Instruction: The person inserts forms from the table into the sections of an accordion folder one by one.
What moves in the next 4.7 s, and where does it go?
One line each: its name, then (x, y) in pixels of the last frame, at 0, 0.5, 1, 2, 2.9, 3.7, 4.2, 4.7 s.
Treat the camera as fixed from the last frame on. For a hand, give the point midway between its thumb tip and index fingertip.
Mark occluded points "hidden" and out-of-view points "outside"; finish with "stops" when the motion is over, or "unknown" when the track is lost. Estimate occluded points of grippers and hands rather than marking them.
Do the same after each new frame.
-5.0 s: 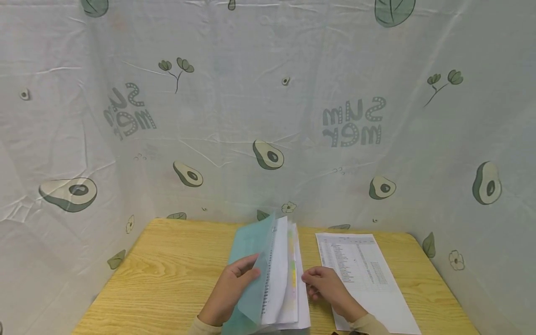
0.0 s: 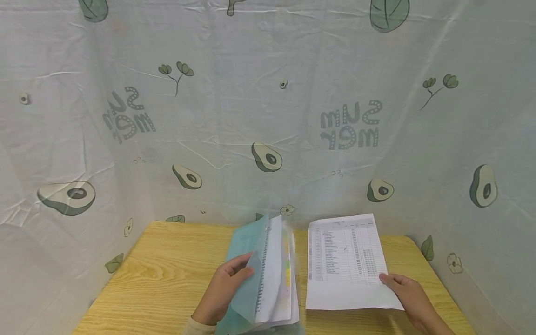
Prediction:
white printed paper form: (348, 263) (349, 263) (344, 264) (342, 275) (338, 277) (332, 279) (341, 278) (338, 278)
right hand: (384, 276) (384, 275) (378, 277) (374, 280) (370, 284) (366, 287) (373, 285) (370, 285)

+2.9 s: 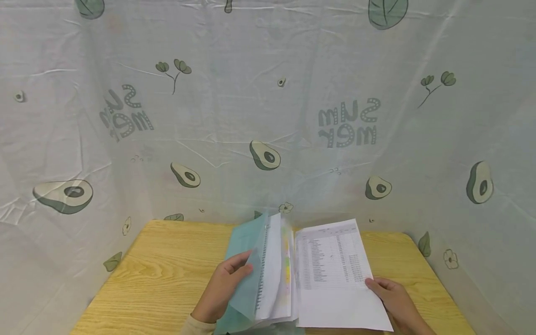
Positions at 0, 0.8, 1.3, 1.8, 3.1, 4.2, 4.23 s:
white printed paper form: (337, 274) (330, 276) (339, 275) (337, 275) (324, 275) (321, 278) (320, 278)
right hand: (368, 281) (364, 284) (371, 282) (368, 282) (353, 280) (342, 279) (341, 279)

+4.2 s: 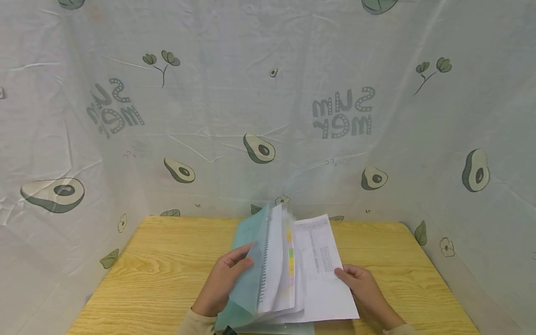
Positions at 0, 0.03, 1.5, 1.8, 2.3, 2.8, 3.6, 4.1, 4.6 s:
light blue accordion folder: (260, 270) (260, 270) (267, 272) (266, 272) (266, 272) (266, 273) (267, 276) (271, 279) (272, 277)
white printed paper form: (317, 270) (317, 270) (312, 282) (309, 286) (305, 287) hidden hidden hidden hidden
left hand: (260, 251) (260, 251) (269, 253) (268, 253) (269, 254) (271, 257) (305, 284) (300, 295) (243, 283)
right hand: (339, 270) (338, 271) (319, 281) (315, 281) (311, 281) (318, 280) (326, 275) (321, 274) (316, 279)

